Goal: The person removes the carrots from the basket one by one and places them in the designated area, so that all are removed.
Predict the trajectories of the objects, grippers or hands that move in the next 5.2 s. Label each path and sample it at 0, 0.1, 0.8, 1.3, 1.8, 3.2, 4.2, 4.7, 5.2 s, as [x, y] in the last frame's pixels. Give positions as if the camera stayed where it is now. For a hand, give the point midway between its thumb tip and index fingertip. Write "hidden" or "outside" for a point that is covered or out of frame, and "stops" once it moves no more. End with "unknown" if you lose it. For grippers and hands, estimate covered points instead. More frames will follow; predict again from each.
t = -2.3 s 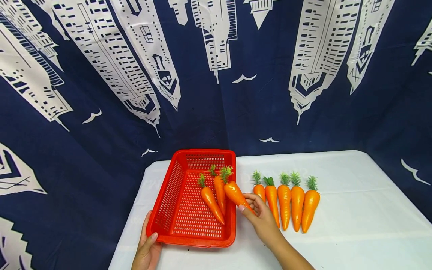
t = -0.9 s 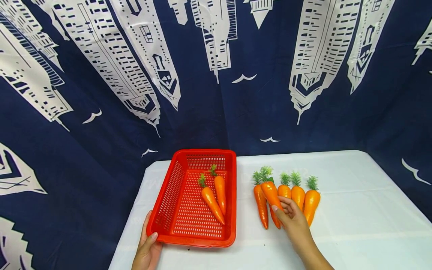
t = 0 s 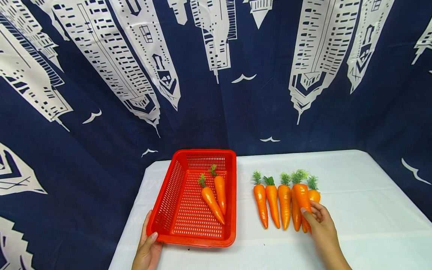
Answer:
dark orange toy carrot: [302, 199] [308, 200] [323, 208] [326, 209] [324, 211] [324, 213] stops
right hand: [310, 203] [314, 203] [328, 207] [333, 208] [332, 210] [329, 206] [292, 203] [282, 201] [270, 203]

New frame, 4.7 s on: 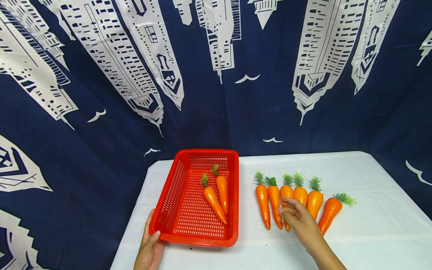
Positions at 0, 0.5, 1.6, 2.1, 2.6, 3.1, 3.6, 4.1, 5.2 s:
right hand: [284, 202] [272, 204] [251, 202] [241, 201] [227, 202] [222, 196] [217, 193] [213, 193] [211, 188]

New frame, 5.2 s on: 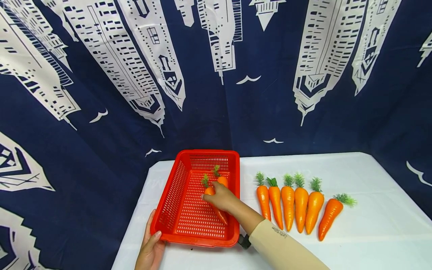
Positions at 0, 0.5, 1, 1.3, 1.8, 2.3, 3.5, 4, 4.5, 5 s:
light orange toy carrot: [215, 203] [211, 204] [204, 217] [202, 221] [201, 225] [200, 227] [196, 228] [192, 224] [189, 218] [189, 207]
slim orange toy carrot: [223, 185] [223, 185] [214, 193] [208, 198] [204, 201] [204, 202] [197, 218] [196, 218] [202, 218] [202, 218]
right hand: [212, 189] [212, 190] [207, 197] [204, 203] [204, 223] [205, 229] [204, 228] [200, 225] [198, 220] [198, 210]

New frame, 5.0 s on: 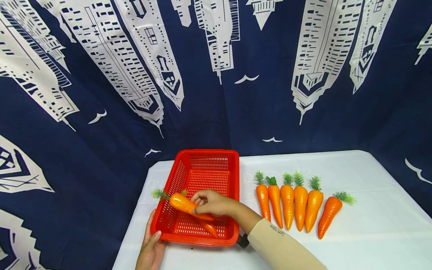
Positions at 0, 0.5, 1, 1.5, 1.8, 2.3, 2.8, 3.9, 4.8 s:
light orange toy carrot: [188, 207] [191, 200] [203, 194] [221, 187] [229, 186] [247, 187] [262, 190] [300, 198] [328, 205]
right hand: [197, 210] [199, 203] [210, 197] [227, 190] [236, 189] [252, 189] [268, 191] [306, 198] [332, 205]

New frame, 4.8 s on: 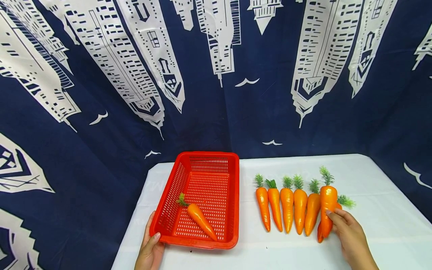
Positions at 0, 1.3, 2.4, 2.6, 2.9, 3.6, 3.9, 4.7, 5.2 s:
light orange toy carrot: [328, 208] [338, 217] stops
right hand: [332, 208] [349, 218] [358, 218] [361, 212] [360, 204] [333, 204] [323, 205] [302, 209] [291, 210]

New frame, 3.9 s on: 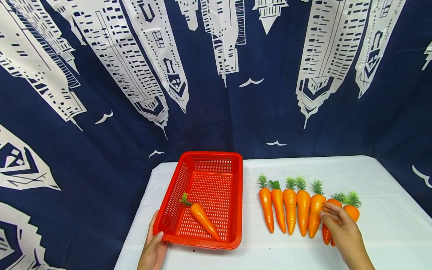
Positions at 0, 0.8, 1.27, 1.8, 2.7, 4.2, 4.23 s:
right hand: [327, 207] [307, 211] [295, 211] [282, 212] [261, 214] [224, 214] [223, 214]

